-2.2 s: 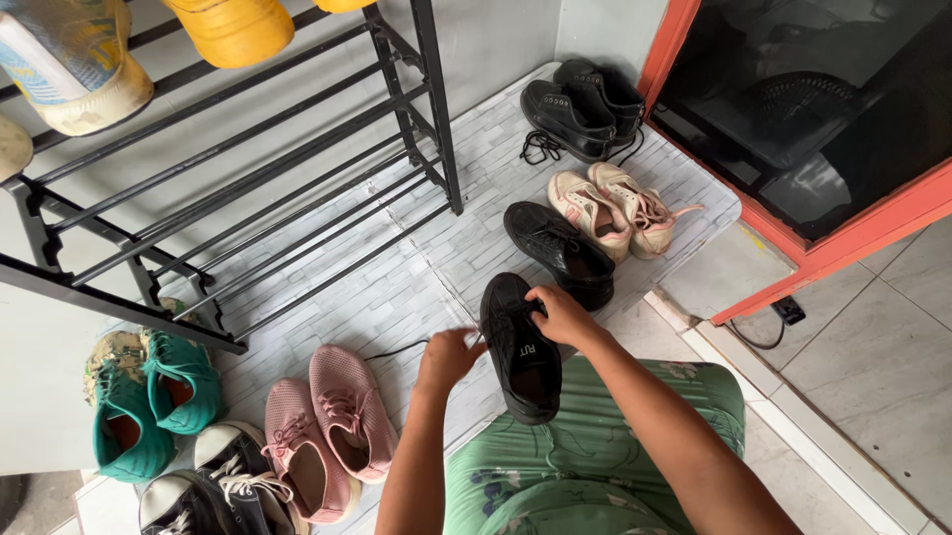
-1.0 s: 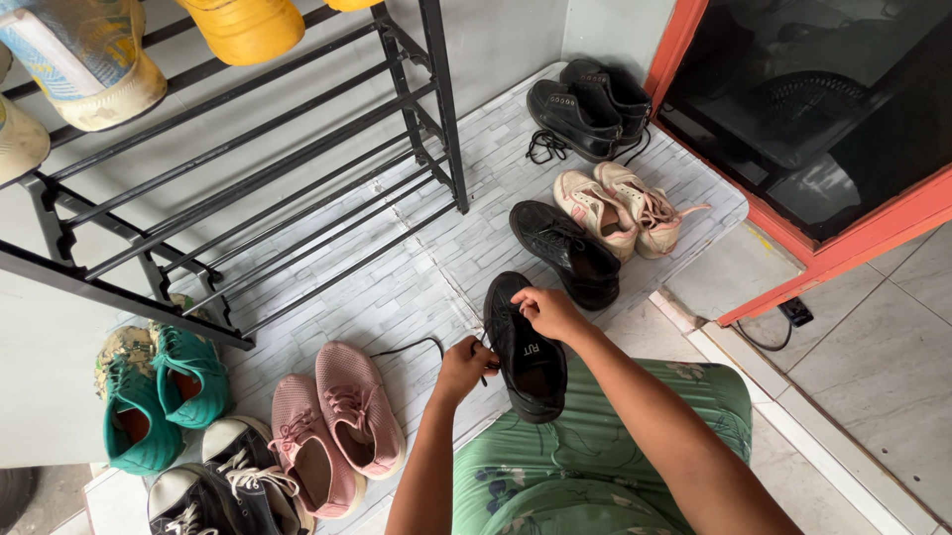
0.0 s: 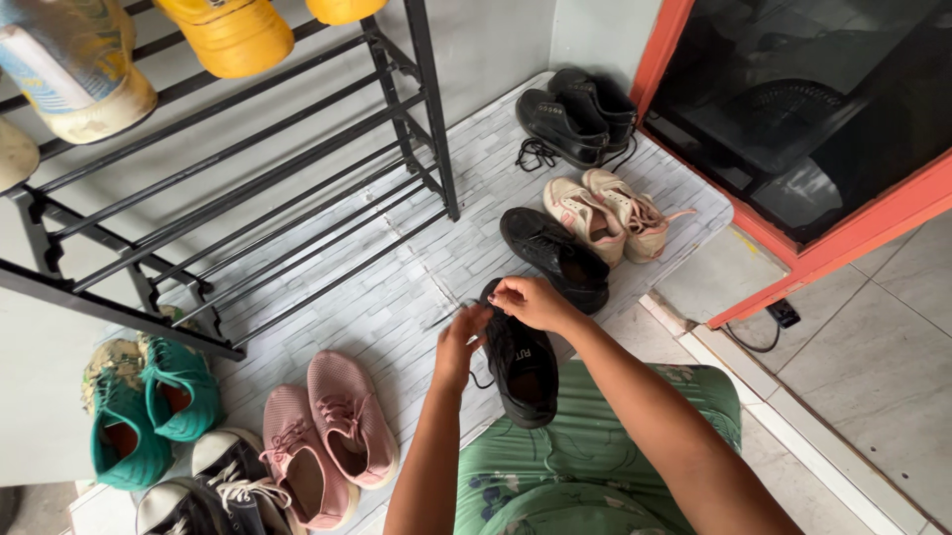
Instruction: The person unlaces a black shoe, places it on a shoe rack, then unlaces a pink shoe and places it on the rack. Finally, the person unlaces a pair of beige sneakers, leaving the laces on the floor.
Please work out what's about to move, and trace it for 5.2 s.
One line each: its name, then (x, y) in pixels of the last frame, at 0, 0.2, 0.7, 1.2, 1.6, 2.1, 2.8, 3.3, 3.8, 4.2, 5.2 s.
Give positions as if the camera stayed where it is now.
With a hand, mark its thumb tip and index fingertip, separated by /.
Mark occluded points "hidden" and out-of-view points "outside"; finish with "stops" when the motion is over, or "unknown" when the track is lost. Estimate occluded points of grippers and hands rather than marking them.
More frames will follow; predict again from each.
black shoelace: (482, 309) (492, 304) (488, 285) (489, 318) (501, 324) (502, 315) (505, 322) (508, 320) (513, 321) (544, 322) (516, 323)
left hand: (463, 314)/(479, 309) (466, 296)/(478, 287) (436, 265)/(442, 258) (464, 287)/(467, 286) (486, 313)/(484, 313) (481, 311)/(484, 307) (513, 329)/(510, 326) (517, 329)/(513, 327) (519, 330)/(515, 326) (479, 323)/(477, 314) (495, 336)/(493, 332)
right hand: (494, 301)/(500, 302) (507, 316)/(515, 312) (544, 299)/(551, 300) (522, 335)/(534, 309) (523, 343)/(540, 317) (522, 309)/(519, 289) (537, 329)/(525, 324) (536, 329)/(526, 324) (535, 321)/(530, 323) (555, 286)/(557, 280) (534, 323)/(528, 318)

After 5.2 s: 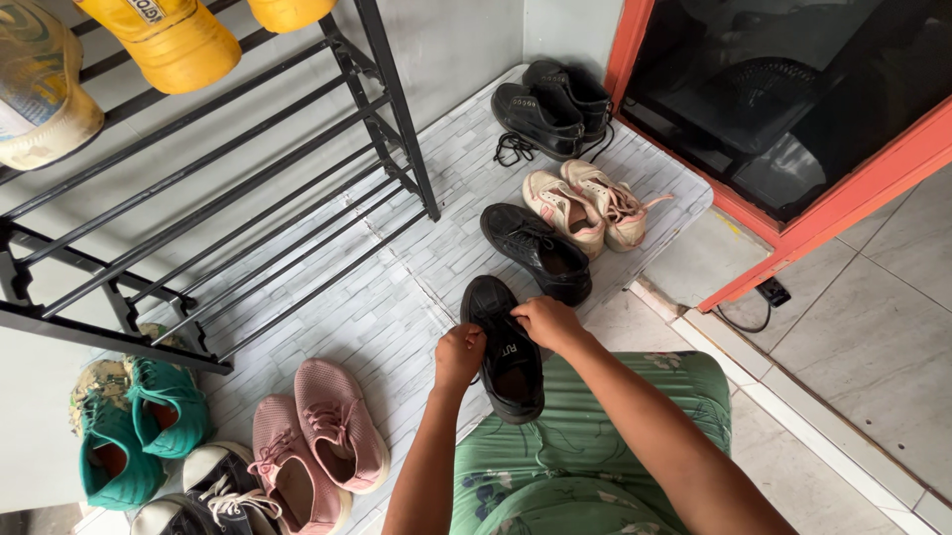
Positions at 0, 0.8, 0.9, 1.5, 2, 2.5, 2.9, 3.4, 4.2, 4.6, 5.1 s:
black shoelace: (501, 321) (500, 324) (500, 323) (517, 316) (491, 327) (491, 331) (477, 352) (477, 337) (451, 337) (465, 369) (469, 361)
left hand: (481, 335)/(480, 331) (479, 334)/(478, 331) (476, 333)/(476, 331) (487, 336)/(473, 333) (486, 344)/(484, 331) (484, 348)/(482, 334) (469, 338)/(484, 334) (455, 327)/(457, 324) (413, 338)/(417, 351) (458, 352)/(461, 355) (470, 338)/(479, 345)
right hand: (520, 320)/(513, 315) (520, 320)/(518, 319) (524, 319)/(524, 320) (533, 299)/(528, 296) (503, 327)/(509, 322) (497, 329)/(507, 324) (495, 326)/(503, 324) (505, 316)/(504, 313) (505, 300)/(500, 296) (482, 330)/(481, 322) (475, 315)/(481, 308)

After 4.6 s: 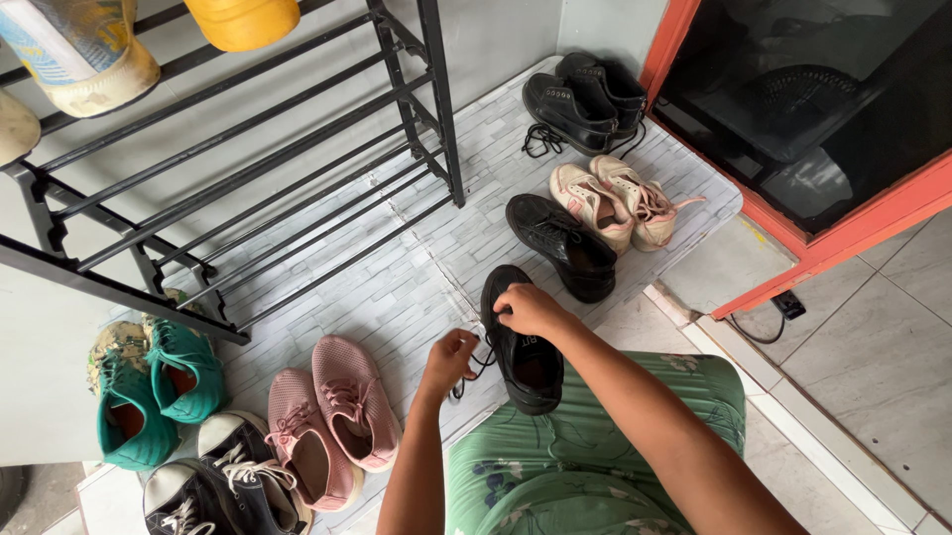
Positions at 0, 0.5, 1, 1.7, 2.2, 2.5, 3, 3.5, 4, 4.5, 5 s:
black shoelace: (480, 357) (485, 349) (498, 286) (490, 314) (517, 307) (516, 308) (517, 309) (520, 310) (553, 302) (518, 313) (547, 298)
left hand: (475, 339)/(477, 343) (488, 326)/(496, 334) (462, 281)/(474, 276) (454, 271)/(457, 263) (520, 316)/(519, 310) (524, 320)/(521, 316) (524, 323)/(520, 319) (526, 319)/(524, 313) (491, 315)/(485, 303) (498, 326)/(491, 322) (495, 326)/(490, 326)
right hand: (501, 319)/(500, 311) (495, 304)/(502, 297) (533, 287)/(544, 288) (528, 320)/(537, 309) (541, 319)/(536, 314) (542, 319)/(535, 314) (540, 320)/(534, 315) (538, 310)/(535, 312) (590, 237)/(602, 231) (540, 315)/(539, 312) (578, 267)/(583, 265)

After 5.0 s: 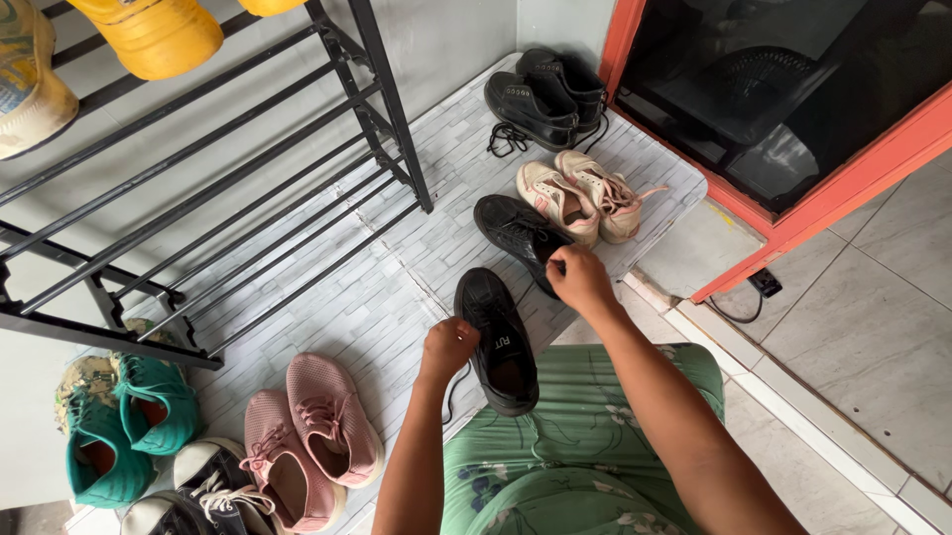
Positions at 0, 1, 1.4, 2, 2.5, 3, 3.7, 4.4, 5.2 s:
black shoelace: (522, 299) (486, 318) (492, 314) (447, 363) (491, 319) stops
left hand: (473, 331)/(468, 331) (483, 348)/(462, 333) (489, 338)/(490, 338) (489, 329)/(494, 328) stops
right hand: (550, 265)/(555, 262) (512, 348)/(509, 328) (517, 308)/(527, 305) (511, 345)/(514, 335) (505, 325)/(504, 310) (505, 320)/(510, 309) (510, 318)/(514, 309) (510, 317)/(513, 309) (507, 319)/(505, 312)

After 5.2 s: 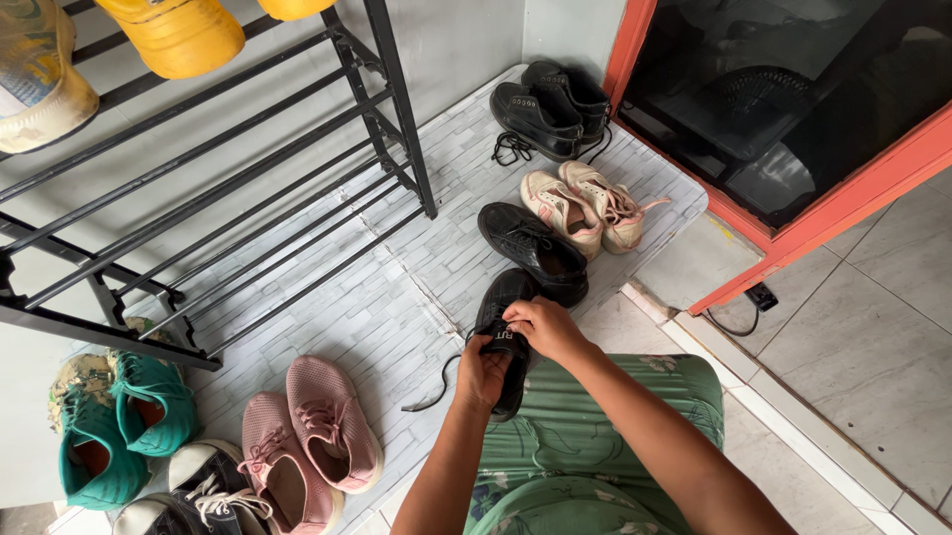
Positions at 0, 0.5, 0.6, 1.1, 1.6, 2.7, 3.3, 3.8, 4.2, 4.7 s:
black shoelace: (495, 322) (493, 325) (493, 325) (492, 310) (462, 285) (462, 331) (491, 270) (495, 293) (487, 296) (485, 299)
left hand: (485, 337)/(496, 334) (496, 341)/(504, 335) (496, 341)/(503, 336) (495, 340)/(502, 336) (499, 342)/(500, 337) (505, 343)/(505, 327) (499, 336)/(506, 333) (506, 344)/(504, 335) stops
right hand: (510, 324)/(507, 317) (508, 327)/(503, 324) (509, 326)/(506, 325) (491, 282)/(492, 281) (422, 227)/(420, 226) (479, 313)/(482, 313) (488, 198)/(477, 193) (495, 279)/(477, 263) (493, 306)/(477, 280) (502, 312)/(471, 288)

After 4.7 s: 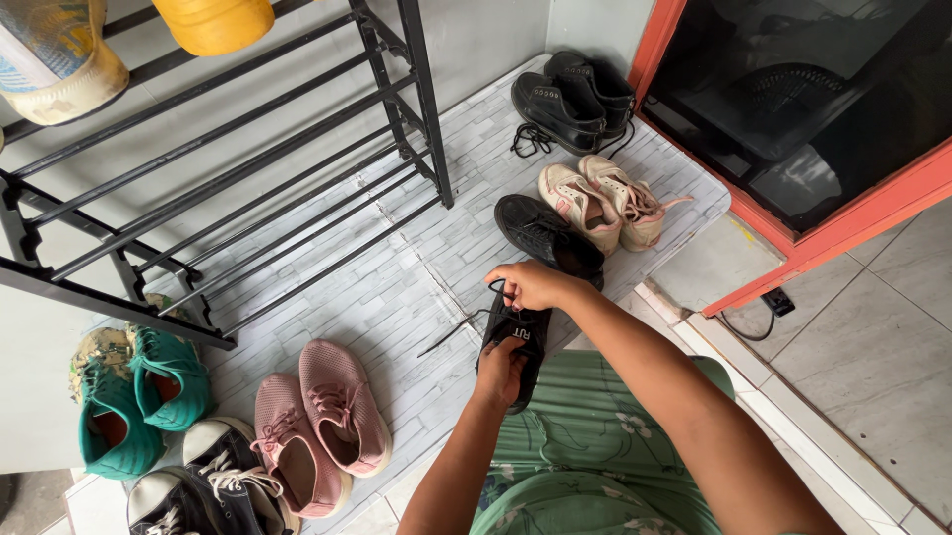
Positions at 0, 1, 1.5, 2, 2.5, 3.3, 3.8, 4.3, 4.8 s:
black shoelace: (500, 294) (498, 299) (492, 301) (491, 303) (490, 304) (496, 306) (545, 292) (541, 317) (516, 315)
left hand: (519, 340)/(517, 330) (512, 335)/(513, 329) (503, 329)/(506, 332) (505, 330)/(508, 333) (505, 331)/(508, 334) (506, 332)/(511, 332) (507, 330)/(511, 330) (483, 331)/(491, 338) (489, 317)/(493, 312)
right hand: (517, 308)/(487, 282) (512, 318)/(498, 289) (518, 307)/(523, 306) (526, 322)/(526, 318) (524, 317)/(529, 316) (535, 319)/(537, 315) (591, 257)/(590, 256) (548, 300)/(549, 280) (546, 330)/(544, 324)

